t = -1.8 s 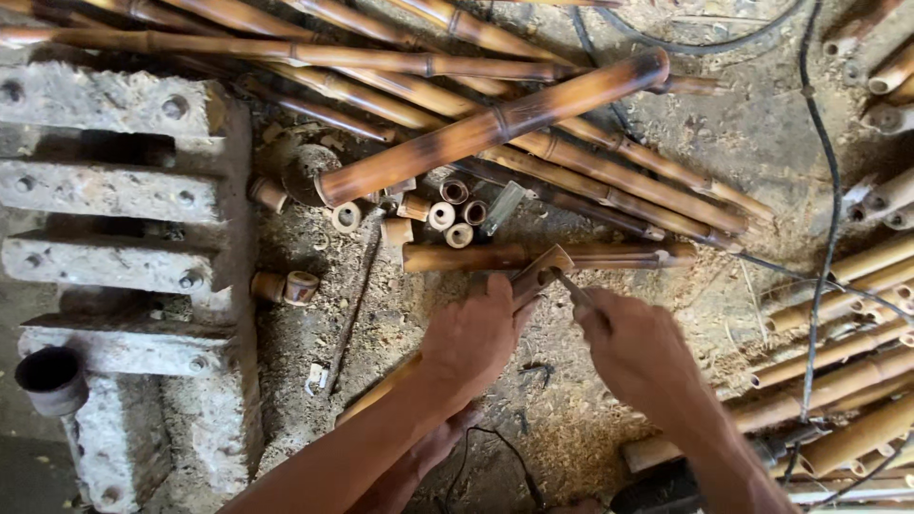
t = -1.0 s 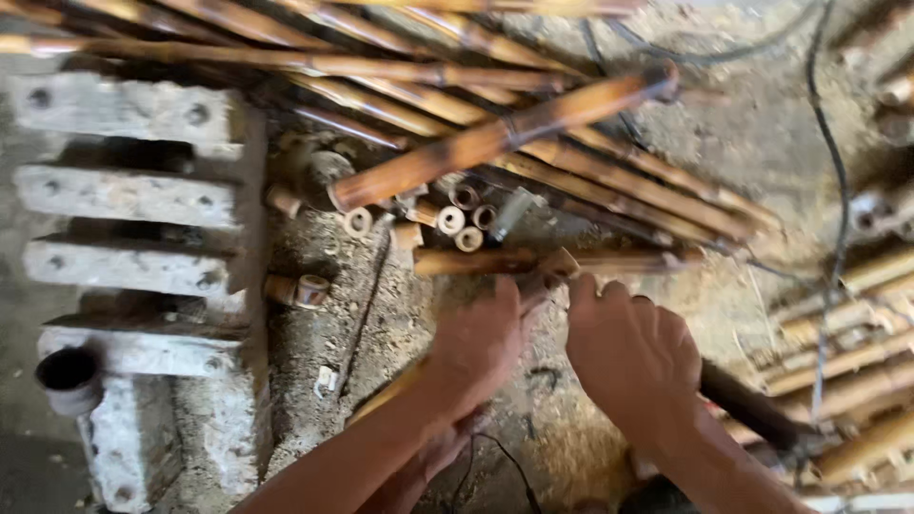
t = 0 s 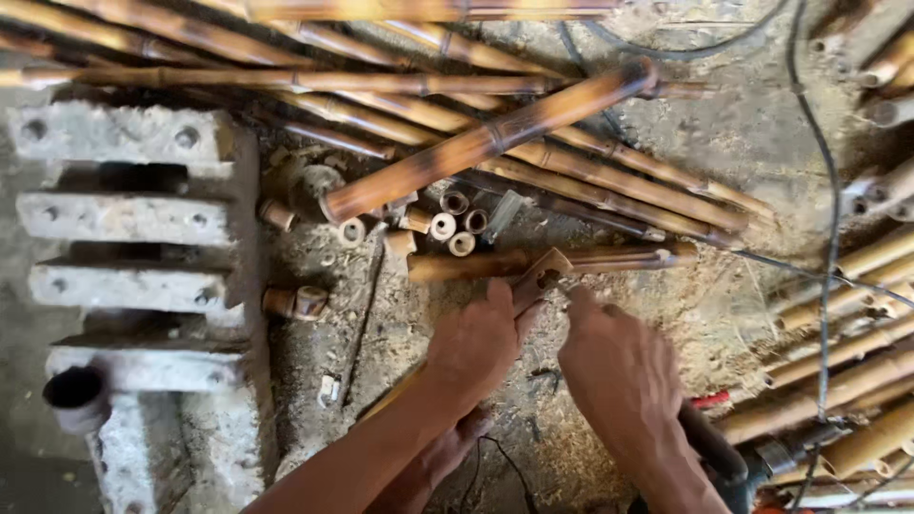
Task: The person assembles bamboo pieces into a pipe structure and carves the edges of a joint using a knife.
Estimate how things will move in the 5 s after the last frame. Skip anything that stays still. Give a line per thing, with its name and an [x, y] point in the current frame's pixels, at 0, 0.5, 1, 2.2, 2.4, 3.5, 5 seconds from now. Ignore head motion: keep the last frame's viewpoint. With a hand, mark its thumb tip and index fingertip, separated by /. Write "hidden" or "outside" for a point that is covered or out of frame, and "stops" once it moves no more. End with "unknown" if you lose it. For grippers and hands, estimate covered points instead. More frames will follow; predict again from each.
carving knife with a dark handle: [668, 403] [708, 354] [714, 359] [696, 371] [705, 326] [584, 422] [701, 317]
right hand: [581, 307]/[580, 349] [587, 295]/[594, 290] [598, 303]/[606, 335] [589, 300]/[585, 327] [578, 300]/[599, 298] [540, 307]/[547, 360] [592, 300]/[590, 294]

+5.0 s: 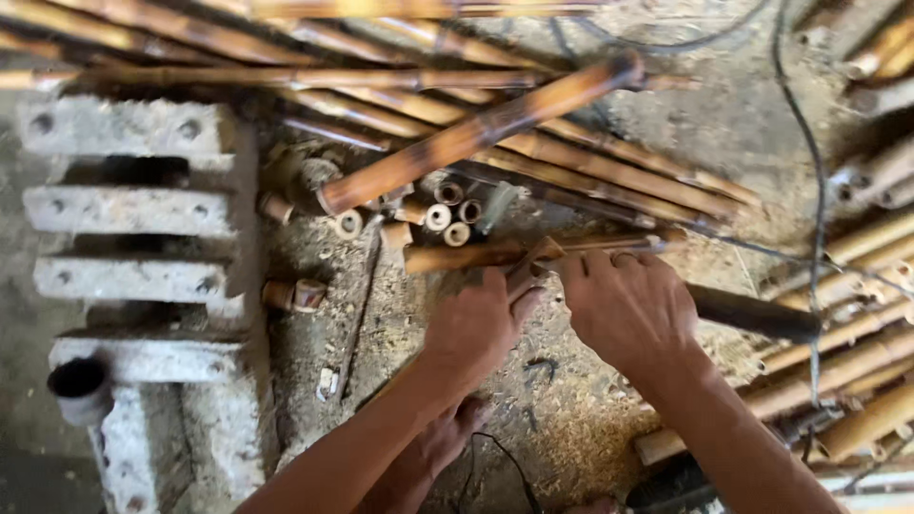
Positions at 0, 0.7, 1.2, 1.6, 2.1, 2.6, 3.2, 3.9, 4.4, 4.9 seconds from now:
bamboo tube with side holes and a pale capped end: [463, 334] [470, 333] [473, 335] [464, 368] [471, 362] [508, 374] [506, 383] [498, 361] [515, 358] [533, 353]
carving knife with a dark handle: [691, 300] [703, 312] [603, 359] [602, 387] stops
short hollow bamboo connector: [656, 346] [656, 346] [656, 346] [656, 346] [664, 310] [602, 289] [594, 285] [565, 301] [556, 323] [556, 330]
left hand: [542, 303]/[497, 292] [551, 303]/[504, 297] [535, 293]/[521, 321] [562, 346]/[565, 296] [583, 349]/[590, 298] [571, 298]/[580, 264] [575, 309]/[577, 266] [583, 333]/[538, 332] [571, 348]/[546, 347] [582, 351]/[571, 338]
right hand: [586, 287]/[585, 282] [596, 295]/[598, 299] [578, 332]/[588, 311] [652, 353]/[682, 337] [659, 322]/[674, 309] [620, 315]/[635, 279] [604, 305]/[626, 274] [578, 330]/[592, 298] [559, 346]/[593, 323] [565, 345]/[591, 322]

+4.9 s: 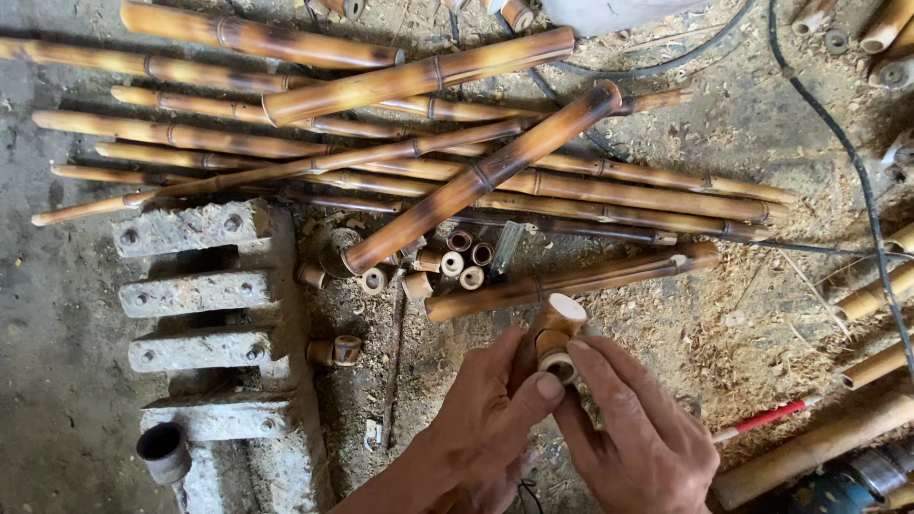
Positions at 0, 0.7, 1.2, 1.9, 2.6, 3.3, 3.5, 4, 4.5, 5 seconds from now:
bamboo tube with side holes and a pale capped end: [520, 385] [512, 393] [526, 397] [496, 376] [480, 373] [530, 333] [530, 290] [571, 233] [567, 223] [544, 258]
carving knife with a dark handle: [626, 416] [626, 416] [626, 416] [626, 416] [601, 387] [593, 443] stops
short hollow bamboo connector: [557, 360] [573, 370] [579, 375] [564, 346] [537, 335] [548, 161] [523, 77] [507, 58] [502, 66] [492, 89]
left hand: [556, 379]/[565, 367] [566, 397]/[542, 379] [576, 402]/[544, 381] [559, 371]/[524, 364] [523, 347]/[528, 353] [549, 180]/[559, 221] [518, 76]/[538, 99] [500, 36]/[522, 56] [473, 46]/[508, 78] [477, 51]/[494, 86]
right hand: [555, 374]/[574, 349] [610, 402]/[599, 316] [586, 390]/[585, 312] [589, 351]/[579, 333] [585, 382]/[610, 379] [526, 407]/[506, 396] [545, 349]/[519, 327] [608, 225]/[536, 241] [617, 224]/[577, 228] [587, 284]/[531, 285]

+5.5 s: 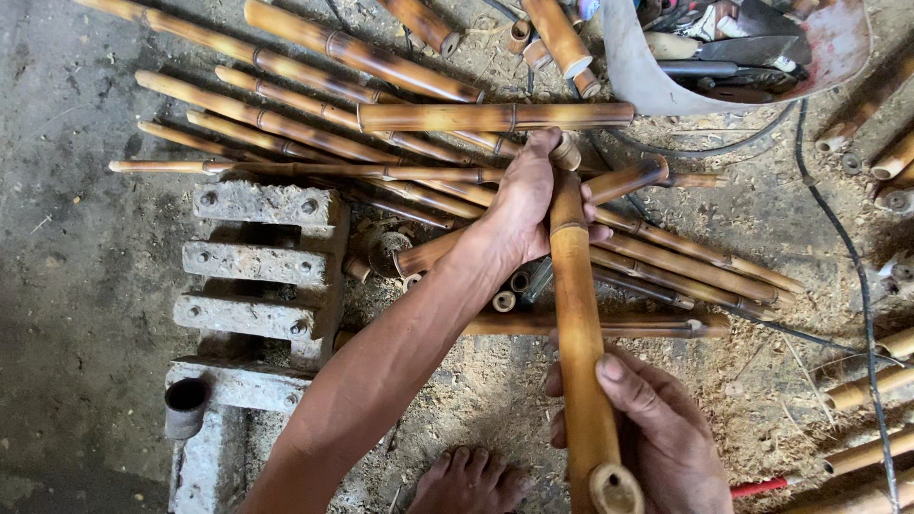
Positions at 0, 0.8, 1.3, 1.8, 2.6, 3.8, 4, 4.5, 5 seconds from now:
bamboo tube with side holes and a pale capped end: [578, 321] [525, 402] [491, 394] [549, 348] [576, 397] [602, 406] [609, 407] [614, 420] [560, 380]
carving knife with a dark handle: [626, 453] [626, 453] [613, 426] [706, 440] [679, 440] hidden hidden hidden [695, 387]
short hollow bamboo connector: [564, 151] [637, 328] hidden hidden hidden hidden hidden hidden hidden
left hand: [552, 130]/[571, 165] [591, 266]/[606, 341] [539, 346]/[563, 307] [595, 377]/[599, 301] [632, 410]/[598, 367] [636, 405]/[618, 389] [639, 405]/[621, 386] [629, 429]/[623, 389] [628, 351]/[618, 355]
right hand: [606, 364]/[564, 367] [626, 341]/[637, 315] [599, 434]/[620, 419] [667, 410]/[647, 397] [623, 420]/[655, 433] [643, 408]/[677, 419] [635, 413]/[655, 421] [624, 437]/[595, 441] [638, 400]/[628, 361]

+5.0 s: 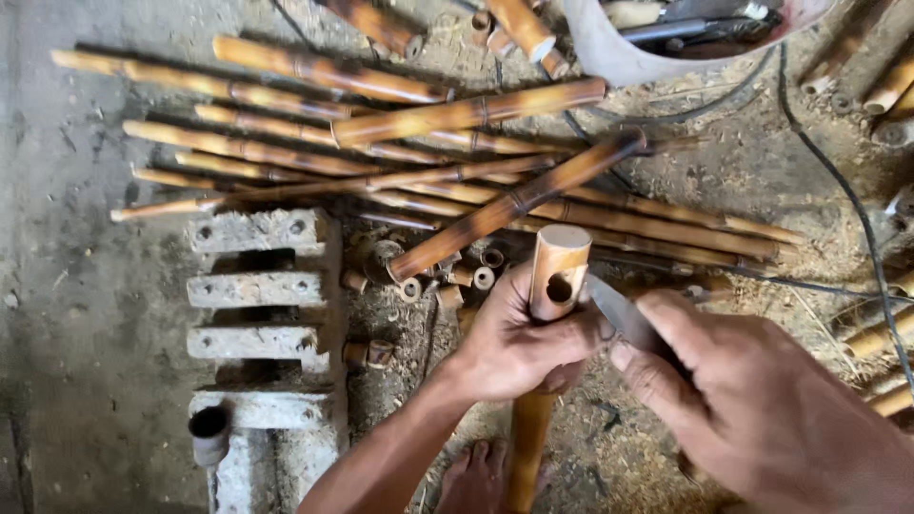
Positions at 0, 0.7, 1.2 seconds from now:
bamboo tube with side holes and a pale capped end: [543, 364] [546, 322] [555, 309]
carving knife with a dark handle: [678, 354] [754, 366] [744, 402]
left hand: [606, 327]/[597, 332] [583, 314]/[585, 286] [581, 311]/[565, 293]
right hand: [624, 374]/[612, 337] [679, 339]/[641, 253] [649, 386]/[605, 280]

